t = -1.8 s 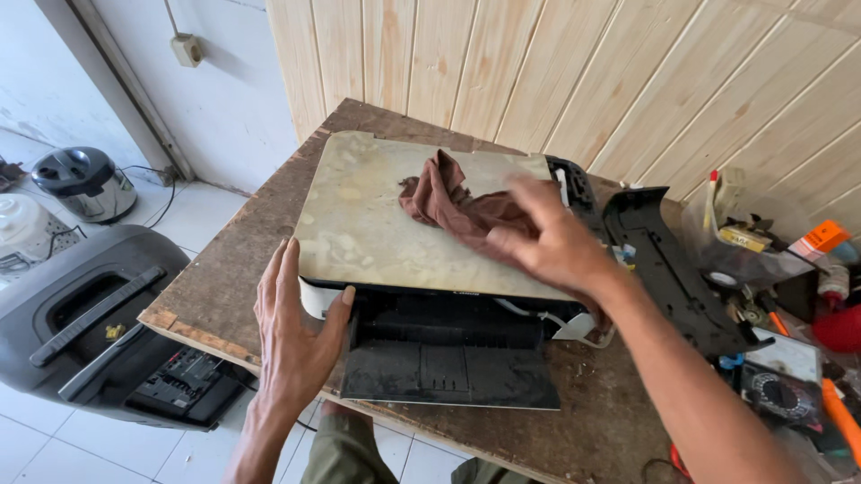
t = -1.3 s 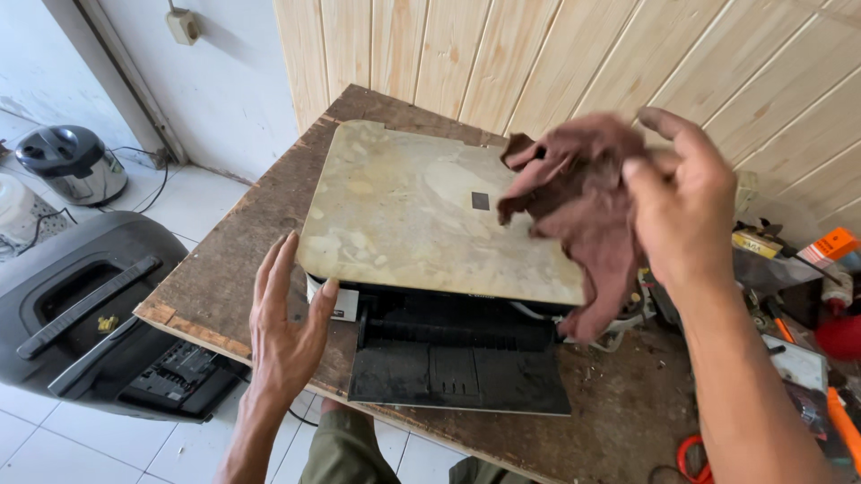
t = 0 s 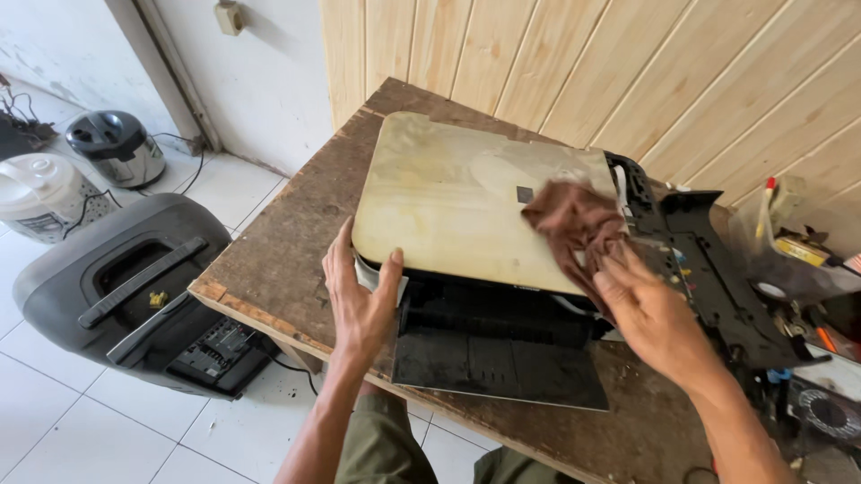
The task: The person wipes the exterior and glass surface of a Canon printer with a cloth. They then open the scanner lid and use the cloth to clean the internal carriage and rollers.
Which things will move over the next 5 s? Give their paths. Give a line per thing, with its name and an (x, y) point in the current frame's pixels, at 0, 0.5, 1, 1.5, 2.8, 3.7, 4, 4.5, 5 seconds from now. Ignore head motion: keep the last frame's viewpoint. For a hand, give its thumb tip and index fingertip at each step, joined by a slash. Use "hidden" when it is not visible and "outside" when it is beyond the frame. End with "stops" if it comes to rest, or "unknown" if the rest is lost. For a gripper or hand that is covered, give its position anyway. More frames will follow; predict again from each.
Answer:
brown cloth: (576, 229) (358, 154) (530, 181) (546, 197) (445, 161) (431, 129) (583, 179) (571, 161) (575, 150)
right hand: (602, 273)/(609, 242) (351, 213)/(348, 178) (590, 235)/(584, 194) (509, 153)/(532, 136) (464, 196)/(462, 167) (450, 141)/(454, 132) (585, 180)/(584, 171) (585, 164)/(591, 147) (576, 196)/(573, 176)

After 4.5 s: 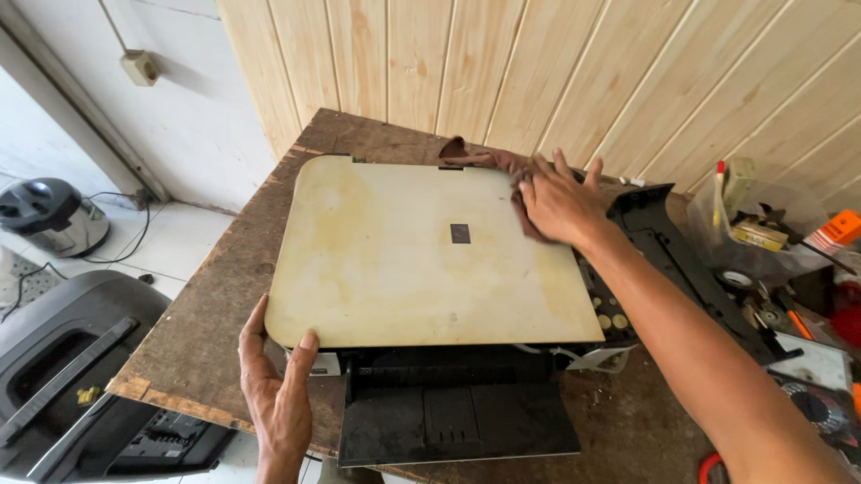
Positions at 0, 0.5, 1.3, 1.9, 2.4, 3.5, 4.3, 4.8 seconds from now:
brown cloth: (509, 181) (508, 172) (584, 189) (654, 257) (469, 271) hidden hidden (466, 202)
beige scanner lid: (433, 250) (433, 250) (433, 250) (433, 250) (433, 250) hidden hidden (437, 83)
left hand: (307, 337)/(266, 300) (307, 335)/(265, 300) (306, 336)/(266, 301) (305, 338)/(265, 303) (329, 346)/(264, 307) (330, 342)/(277, 312) (331, 340)/(278, 311) (326, 336)/(274, 311)
right hand: (521, 185)/(528, 163) (516, 222)/(512, 198) (591, 201)/(585, 180) (651, 284)/(628, 256) (445, 353)/(437, 316) unknown

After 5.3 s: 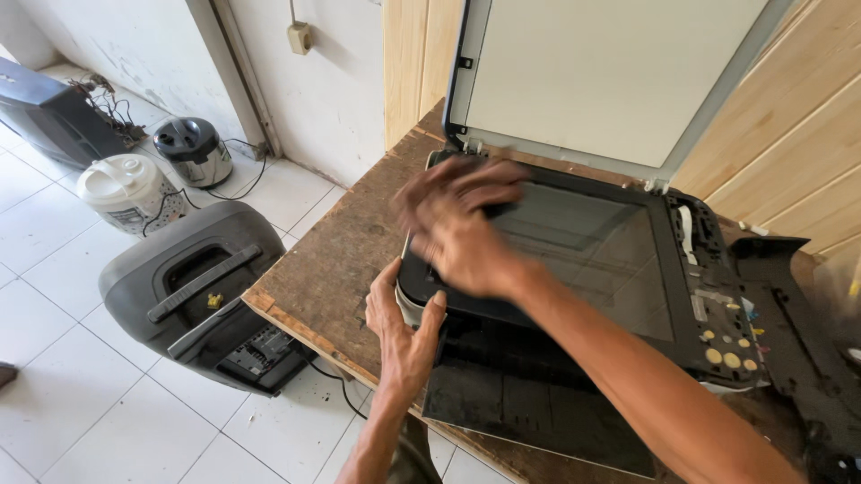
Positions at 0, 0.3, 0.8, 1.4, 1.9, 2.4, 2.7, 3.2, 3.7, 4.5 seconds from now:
brown cloth: (455, 191) (450, 158) (576, 182) (482, 239) (667, 203) (703, 315) (698, 285) (683, 235) (566, 292) (786, 313)
right hand: (409, 241)/(411, 217) (443, 196)/(433, 160) (552, 215)/(518, 196) (430, 300)/(431, 264) (633, 229)/(633, 207) (656, 374)/(658, 337) (768, 274)/(761, 254) (632, 256)/(638, 232) (534, 343)/(507, 308) (830, 323)/(792, 288)

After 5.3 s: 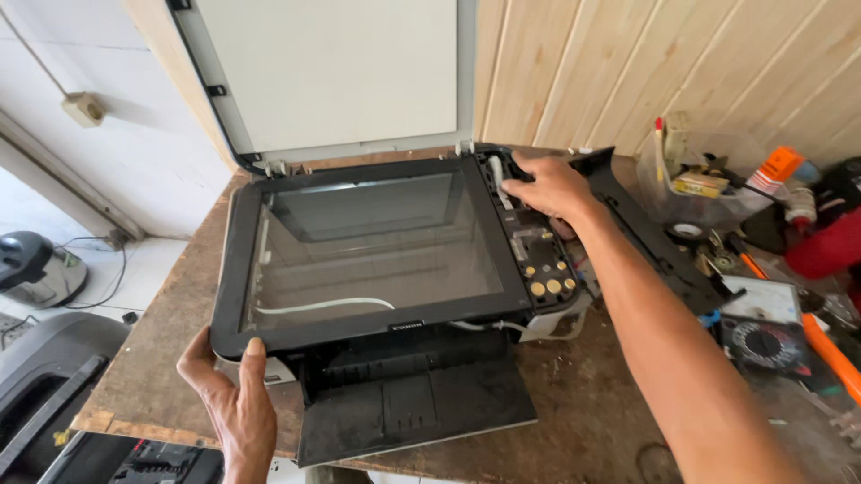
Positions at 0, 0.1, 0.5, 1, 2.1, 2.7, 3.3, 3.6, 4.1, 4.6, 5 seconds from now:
brown cloth: (565, 229) (562, 233) (586, 233) (622, 233) (664, 272) (641, 273) stops
black Canon scanner unit with glass: (370, 249) (370, 249) (370, 249) (370, 249) (370, 249) (365, 243) (356, 239) (346, 225) (341, 200) (336, 203) (356, 206)
left hand: (251, 350)/(213, 334) (250, 350)/(211, 336) (250, 347)/(210, 335) (251, 347)/(215, 333) (213, 360)/(204, 330) (270, 357)/(207, 321) (255, 360)/(210, 320) (257, 361)/(210, 319) (256, 362)/(208, 322) (255, 366)/(205, 326) (242, 378)/(207, 341)
right hand: (505, 185)/(515, 151) (504, 188)/(515, 155) (505, 186)/(516, 157) (669, 176)/(669, 216) (656, 284)/(687, 252) (432, 322)/(428, 298) (433, 298)/(430, 282) (424, 262)/(424, 247) (437, 214)/(433, 201) (432, 223)/(431, 207) (479, 268)/(477, 247)

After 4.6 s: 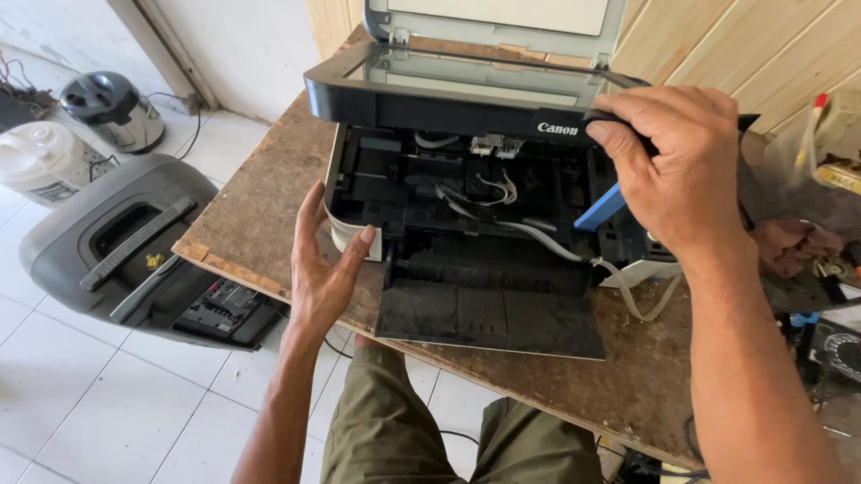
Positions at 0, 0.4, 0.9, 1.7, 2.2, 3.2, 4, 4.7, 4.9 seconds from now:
black Canon scanner unit with glass: (484, 83) (507, 92) stops
black ink cartridge with tubes: (494, 184) (494, 184) (494, 184) (494, 184) (485, 179) (484, 175) (485, 173) (486, 166) (491, 166)
left hand: (368, 230)/(320, 183) (354, 238)/(320, 197) (255, 233)/(222, 209) (317, 325)/(295, 303) (427, 228)/(421, 190) (474, 183)/(473, 161) (472, 183)/(472, 158) (482, 190)/(469, 132) (485, 184)/(470, 145)
right hand: (590, 126)/(597, 107) (658, 174)/(657, 154) (528, 180)/(518, 143) (498, 176)/(505, 146) (485, 198)/(494, 173) (490, 188)/(492, 183) (499, 180)/(499, 173) (501, 165)/(499, 160) (504, 156)/(501, 150)

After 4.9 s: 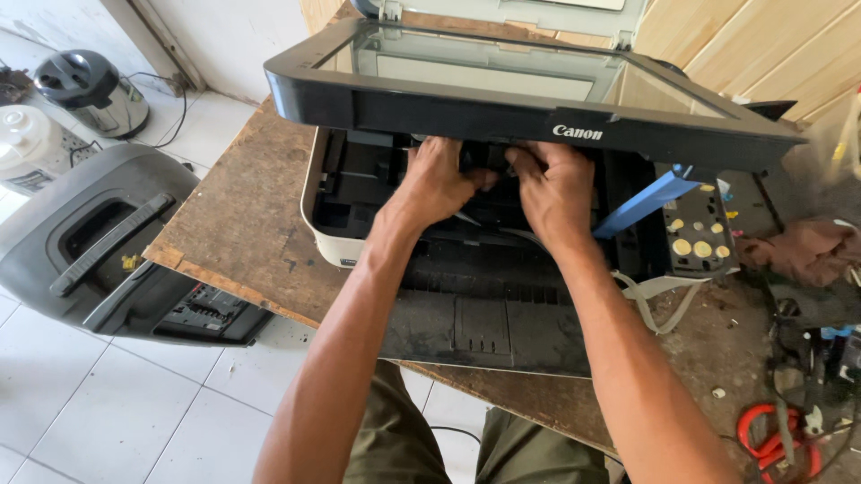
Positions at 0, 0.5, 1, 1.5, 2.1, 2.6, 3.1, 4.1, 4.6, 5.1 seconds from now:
left hand: (486, 180)/(470, 134) (504, 178)/(481, 162) (501, 171)/(486, 164) (492, 172)/(480, 164) (492, 176)/(477, 164) (488, 175)/(479, 160) (482, 173)/(476, 158) (475, 182)/(467, 147) (456, 171)/(466, 145) (464, 166)/(469, 156)
right hand: (508, 149)/(505, 142) (502, 153)/(508, 150) (502, 150)/(507, 149) (502, 151)/(505, 150) (505, 153)/(504, 150) (507, 159)/(498, 157) (503, 168)/(498, 157) (494, 179)/(501, 155) (491, 184)/(505, 156) (489, 175)/(516, 144)

